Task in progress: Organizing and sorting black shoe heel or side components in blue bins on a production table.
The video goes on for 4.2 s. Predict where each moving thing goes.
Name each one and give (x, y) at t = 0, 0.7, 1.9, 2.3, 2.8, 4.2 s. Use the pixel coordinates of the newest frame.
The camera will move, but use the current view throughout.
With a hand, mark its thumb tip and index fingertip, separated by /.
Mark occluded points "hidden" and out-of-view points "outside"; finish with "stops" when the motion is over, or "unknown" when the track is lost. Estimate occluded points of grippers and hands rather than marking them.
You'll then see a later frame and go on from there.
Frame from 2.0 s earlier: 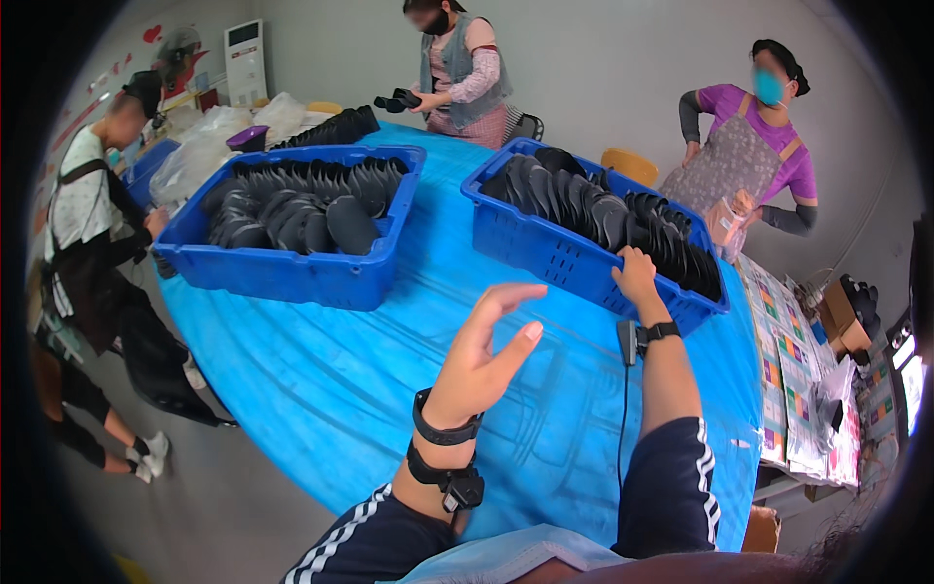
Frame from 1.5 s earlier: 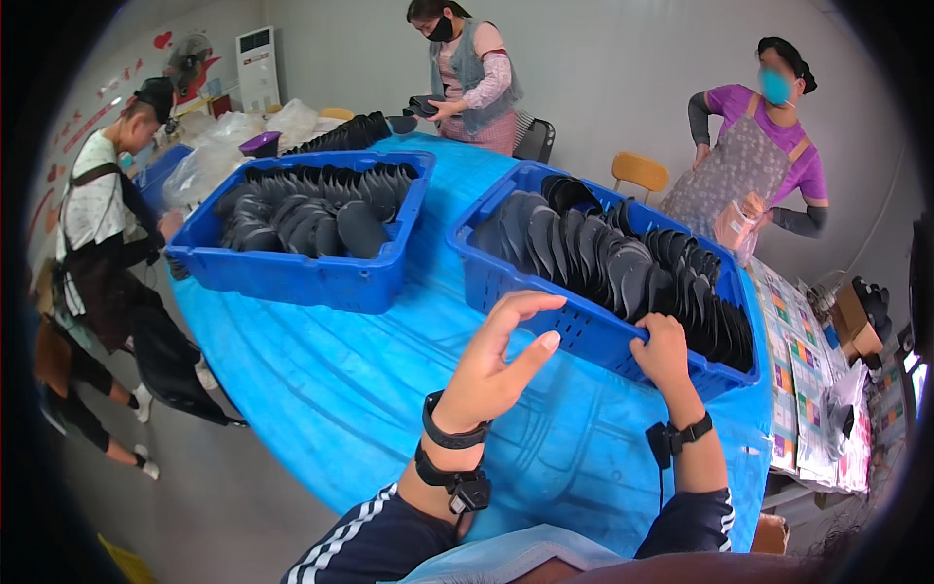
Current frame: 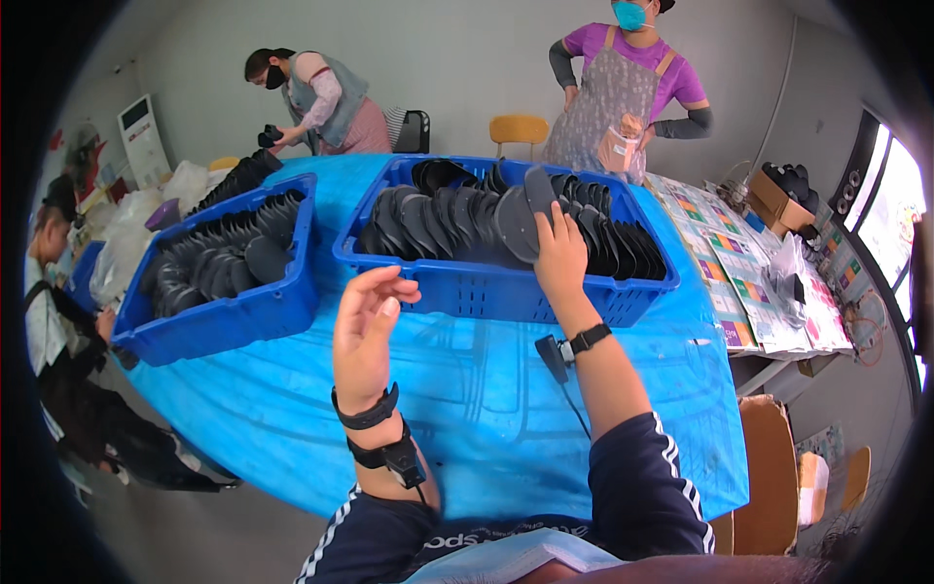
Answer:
small stack of black shoe components: (528, 219) (556, 215) (529, 228) stops
left hand: (395, 298)/(394, 266) (453, 285)/(455, 261) (458, 297)/(461, 267) (446, 296)/(452, 268) (441, 298)/(449, 270) (448, 303)/(455, 279)
right hand: (546, 237)/(546, 213) (565, 243)/(572, 212) (512, 253)/(549, 218) stops

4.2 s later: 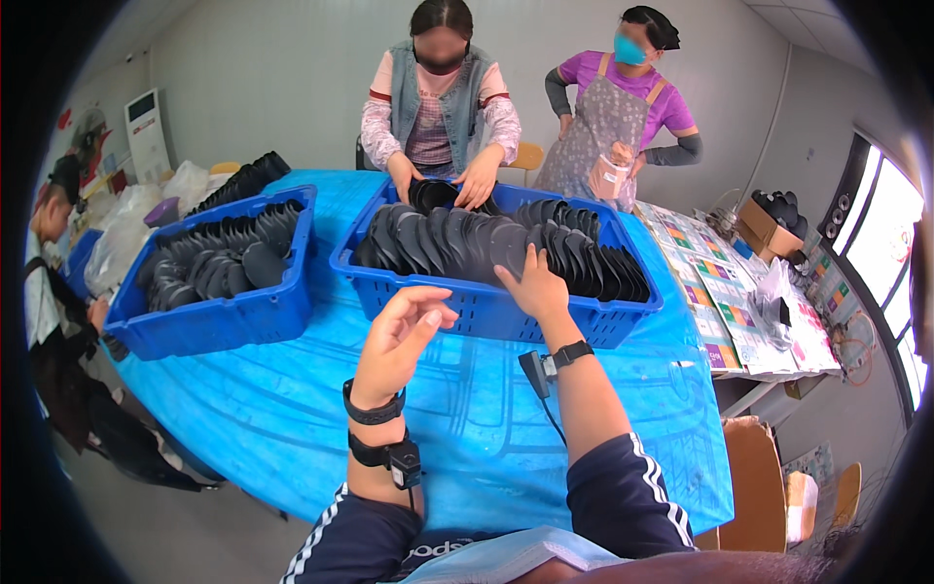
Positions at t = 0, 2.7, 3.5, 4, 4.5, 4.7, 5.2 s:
left hand: (440, 312)/(448, 290) (453, 318)/(463, 301) (501, 353)/(510, 338) (555, 468)/(580, 448) (561, 471)/(572, 457) (562, 464)/(570, 455) (562, 460)/(563, 460)

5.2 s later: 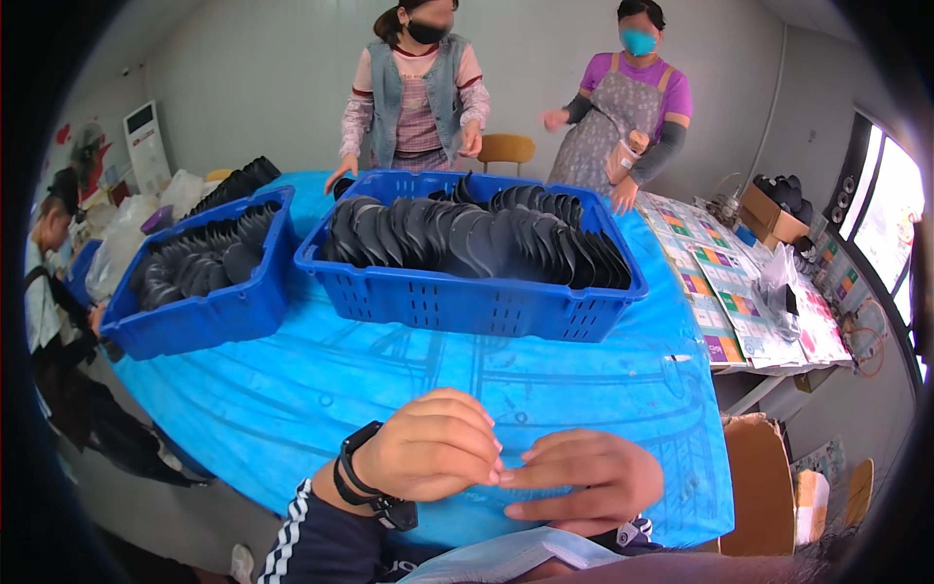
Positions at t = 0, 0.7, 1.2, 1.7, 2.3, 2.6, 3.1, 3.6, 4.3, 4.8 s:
left hand: (496, 471)/(491, 471) (494, 478)/(490, 487) (443, 338)/(403, 241) (500, 500)/(535, 482) (476, 496)/(503, 492) (480, 497)/(505, 488) (488, 472)/(510, 466) (520, 478)/(534, 473) (511, 465)/(514, 461) (496, 458)/(507, 468)
right hand: (551, 512)/(520, 504) (548, 523)/(519, 509) (536, 523)/(515, 497) (549, 536)/(505, 526) (551, 528)/(518, 520) (554, 527)/(523, 522) (552, 509)/(524, 498) (579, 513)/(550, 506) (576, 498)/(547, 487) (570, 485)/(542, 479)

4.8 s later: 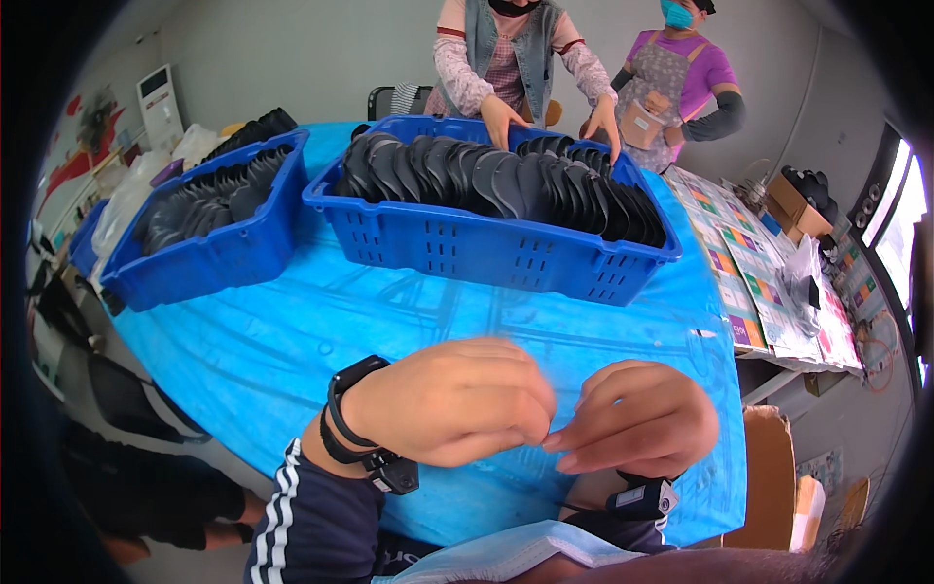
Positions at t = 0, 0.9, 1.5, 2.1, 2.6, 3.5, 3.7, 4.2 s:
left hand: (518, 421)/(533, 433) (505, 434)/(533, 445) (510, 425)/(551, 440) (513, 427)/(551, 441) (517, 431)/(554, 441) (521, 425)/(551, 433) (523, 419)/(552, 426) (525, 417)/(558, 416)
right hand: (605, 459)/(574, 449) (585, 462)/(556, 462) (587, 467)/(563, 465) (583, 471)/(563, 466) (581, 469)/(561, 461) (584, 462)/(566, 458) stops

